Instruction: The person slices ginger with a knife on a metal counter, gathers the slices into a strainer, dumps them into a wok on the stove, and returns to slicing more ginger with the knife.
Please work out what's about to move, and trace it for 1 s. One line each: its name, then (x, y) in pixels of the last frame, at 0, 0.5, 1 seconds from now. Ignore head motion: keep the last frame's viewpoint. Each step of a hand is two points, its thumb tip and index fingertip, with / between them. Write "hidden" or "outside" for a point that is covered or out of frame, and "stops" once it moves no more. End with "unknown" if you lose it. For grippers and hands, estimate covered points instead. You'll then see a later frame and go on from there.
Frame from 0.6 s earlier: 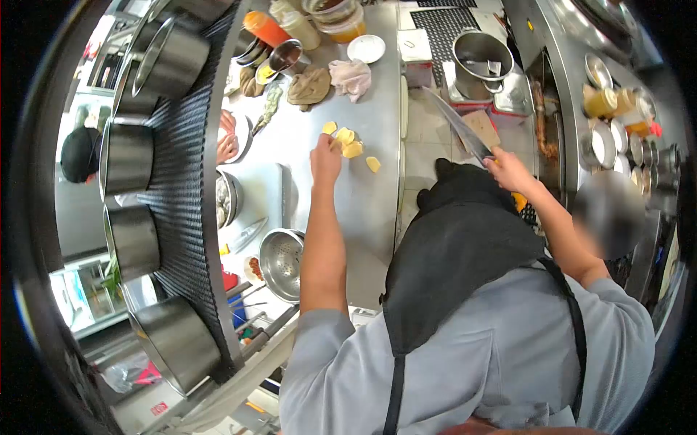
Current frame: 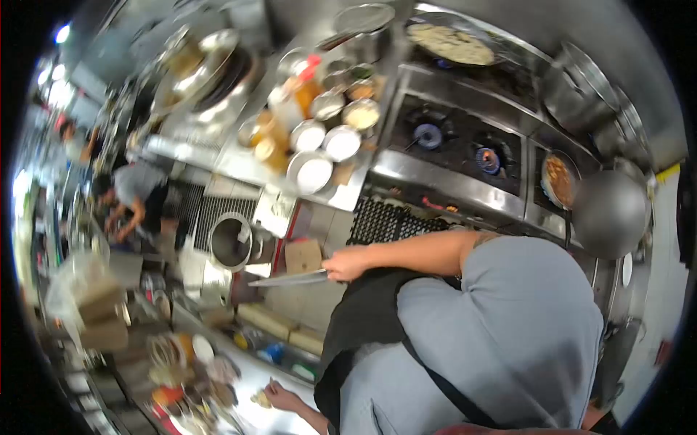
large kitchen knife: (294, 278) (362, 202) (364, 199)
yellow ginger slice: (260, 399) (424, 37) hidden
left hand: (272, 381)/(268, 382) (419, 52)/(397, 42) (332, 271)/(324, 265)
right hand: (332, 278)/(333, 273) (402, 217)/(402, 214) (405, 211)/(406, 208)

